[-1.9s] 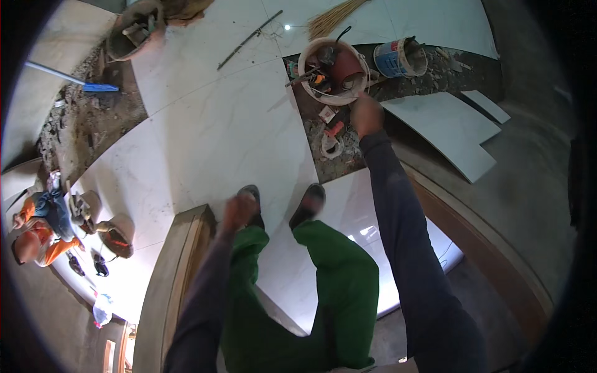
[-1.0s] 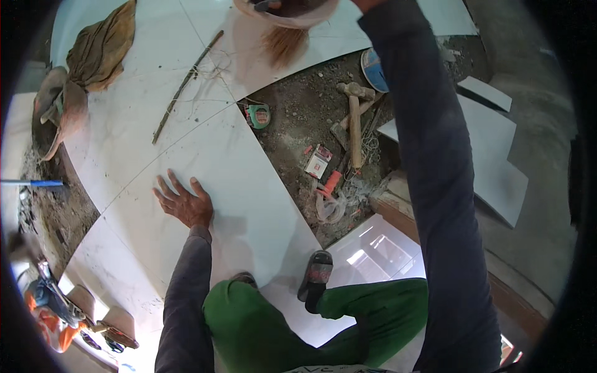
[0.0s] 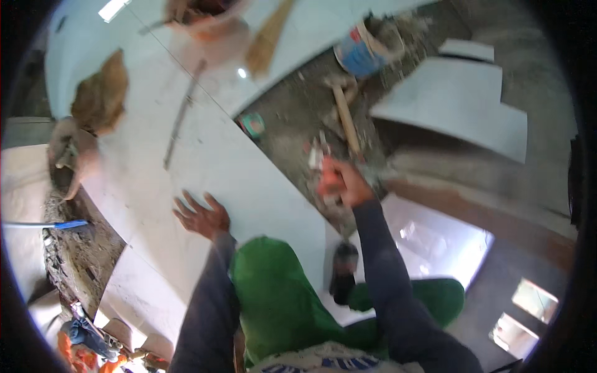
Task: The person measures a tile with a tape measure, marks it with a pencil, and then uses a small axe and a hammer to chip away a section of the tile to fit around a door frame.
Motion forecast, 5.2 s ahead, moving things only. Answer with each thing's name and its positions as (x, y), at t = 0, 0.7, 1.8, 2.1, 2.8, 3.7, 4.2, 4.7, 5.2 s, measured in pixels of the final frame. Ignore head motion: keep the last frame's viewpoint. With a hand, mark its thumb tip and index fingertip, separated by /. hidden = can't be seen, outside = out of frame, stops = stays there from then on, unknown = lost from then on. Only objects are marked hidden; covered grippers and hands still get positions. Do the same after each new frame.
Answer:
orange string spool: (328, 179) outside hidden hidden (220, 5) stops
clear plastic bag: (334, 199) (271, 69) (330, 135) (308, 171) (325, 161) (334, 172) (334, 96) (311, 76) (311, 76)
small round cup: hidden (334, 199) (293, 134) (301, 139) (320, 152) (295, 95) stops
red and white cigarette pack: (317, 156) (317, 156) (317, 156) (317, 156) (317, 156) (317, 156) (309, 129) (302, 113) (302, 113)
right hand: (330, 168)/(328, 171) outside (294, 156)/(306, 133) (328, 172)/(327, 164) (323, 151)/(325, 150) (315, 185)/(326, 174) (339, 85)/(342, 77) (364, 107)/(373, 108) (336, 122)/(335, 126)

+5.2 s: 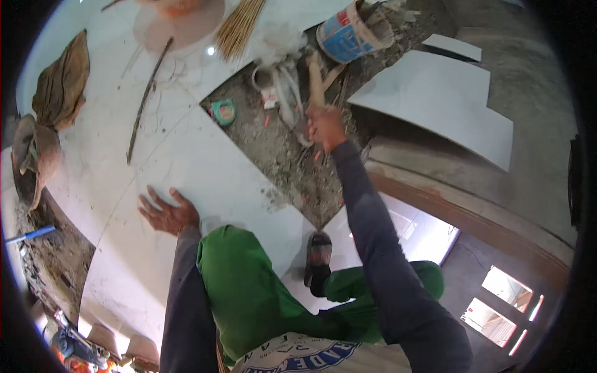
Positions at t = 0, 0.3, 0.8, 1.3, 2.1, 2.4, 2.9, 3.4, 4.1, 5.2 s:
wooden-handled hammer: (316, 86) (312, 80) (300, 72) (422, 69) (409, 52) (409, 52) (409, 52) (409, 52) hidden hidden
small wooden-handled axe: (331, 77) (331, 77) (331, 77) (331, 77) (331, 77) (317, 113) (317, 105) (287, 110) (368, 243) (372, 269)
right hand: (309, 108)/(307, 112) (298, 111)/(298, 116) (276, 88)/(274, 94) (400, 72)/(392, 79) (326, 113)/(327, 113) (335, 93)/(325, 76) (327, 96)/(318, 83) (311, 86)/(304, 79) (378, 233)/(385, 225) (349, 222)/(360, 215)

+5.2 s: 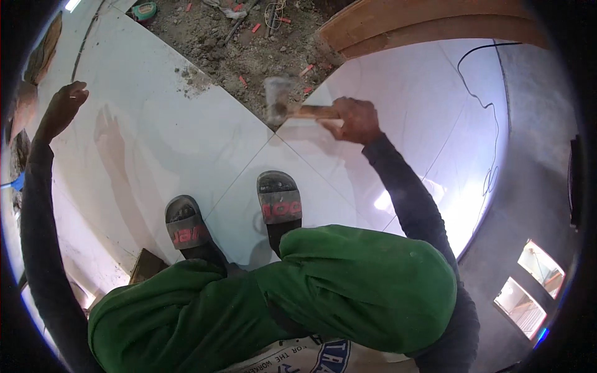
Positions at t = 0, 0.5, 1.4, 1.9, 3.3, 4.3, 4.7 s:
small wooden-handled axe: (297, 108) (321, 73) (305, 90) (298, 85) (296, 91) (302, 76) (299, 91)
left hand: (81, 91)/(79, 85) (98, 124)/(100, 115) (97, 131)/(96, 122) (94, 131)/(93, 122) (98, 129)/(98, 122) (98, 126)/(98, 118) (96, 124)/(96, 117)
right hand: (320, 120)/(337, 109) (336, 94)/(352, 94) (325, 107)/(340, 95) (323, 104)/(338, 95) (320, 106)/(333, 93) (325, 94)/(343, 92) (328, 99)/(346, 95)

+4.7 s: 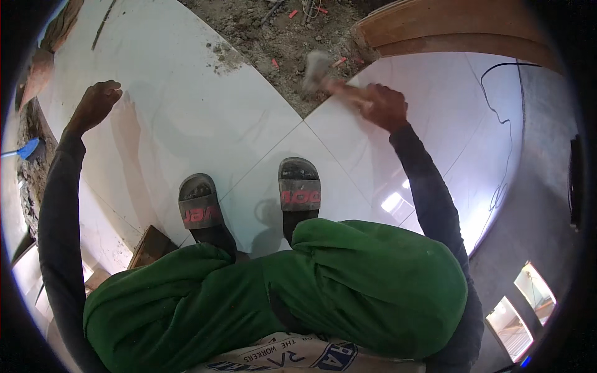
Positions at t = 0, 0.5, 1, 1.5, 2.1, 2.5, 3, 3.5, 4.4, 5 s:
small wooden-handled axe: (330, 82) (328, 85) (343, 73) (352, 62) (340, 66) (349, 61) (344, 62) (357, 96) stops
left hand: (116, 92)/(116, 86) (117, 91)/(118, 84) (116, 88)/(117, 84) (120, 89)/(120, 84) (120, 87)/(121, 83) (121, 88)/(121, 84) (120, 97)/(120, 94) (180, 100)/(176, 85) (229, 104)/(231, 68) (212, 31)/(206, 2)
right hand: (358, 94)/(375, 92) (358, 94)/(375, 94) (360, 93)/(379, 93) (359, 89)/(378, 91) (356, 89)/(372, 87) (355, 84)/(373, 89) (356, 86)/(371, 91) (359, 106)/(359, 94) (355, 109)/(360, 109) (356, 109)/(359, 106)

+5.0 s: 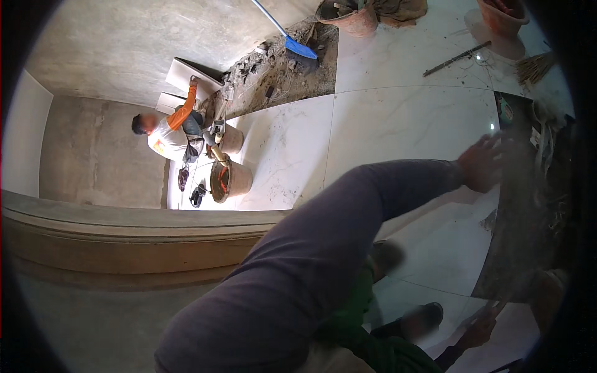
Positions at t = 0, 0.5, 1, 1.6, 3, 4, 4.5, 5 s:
small wooden-handled axe: (499, 306) (506, 305) (505, 306) (500, 310) (513, 295) (518, 285) (520, 292) (507, 290)
left hand: (499, 182)/(514, 156) (419, 129)/(414, 105) (498, 217)/(514, 193) (516, 213)/(534, 200) (410, 277)/(424, 266) (424, 253)/(432, 245) (423, 248)/(430, 239) (425, 243)/(434, 235)
right hand: (489, 316)/(492, 315) (492, 314)/(484, 323) (492, 315)/(480, 325) (486, 320)/(489, 317) (497, 315)/(496, 328) (503, 310)/(506, 320) (501, 312)/(505, 320) (499, 318)/(503, 326)

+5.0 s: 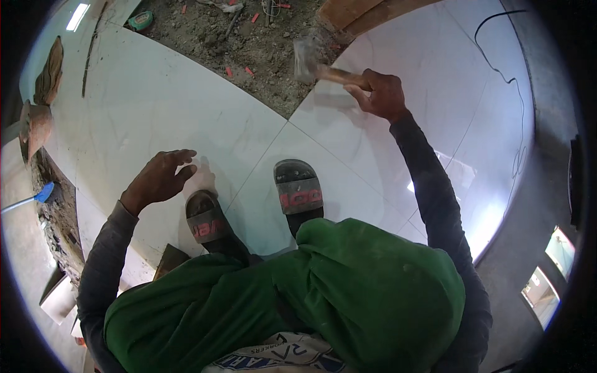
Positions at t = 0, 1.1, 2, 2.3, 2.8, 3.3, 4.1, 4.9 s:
small wooden-handled axe: (323, 70) (343, 61) (334, 49) (317, 65) (330, 44) (308, 62) (319, 43) (330, 43)
left hand: (195, 167)/(196, 153) (189, 161)/(191, 151) (176, 149)/(178, 143) (154, 127)/(155, 112) (157, 119)/(151, 95) stops
right hand: (353, 85)/(370, 82) (363, 79)/(379, 82) (343, 76)/(364, 81) (331, 87)/(352, 92) (336, 73)/(358, 82) (324, 75)/(346, 81) (329, 71)/(349, 74) (344, 70)/(362, 72)

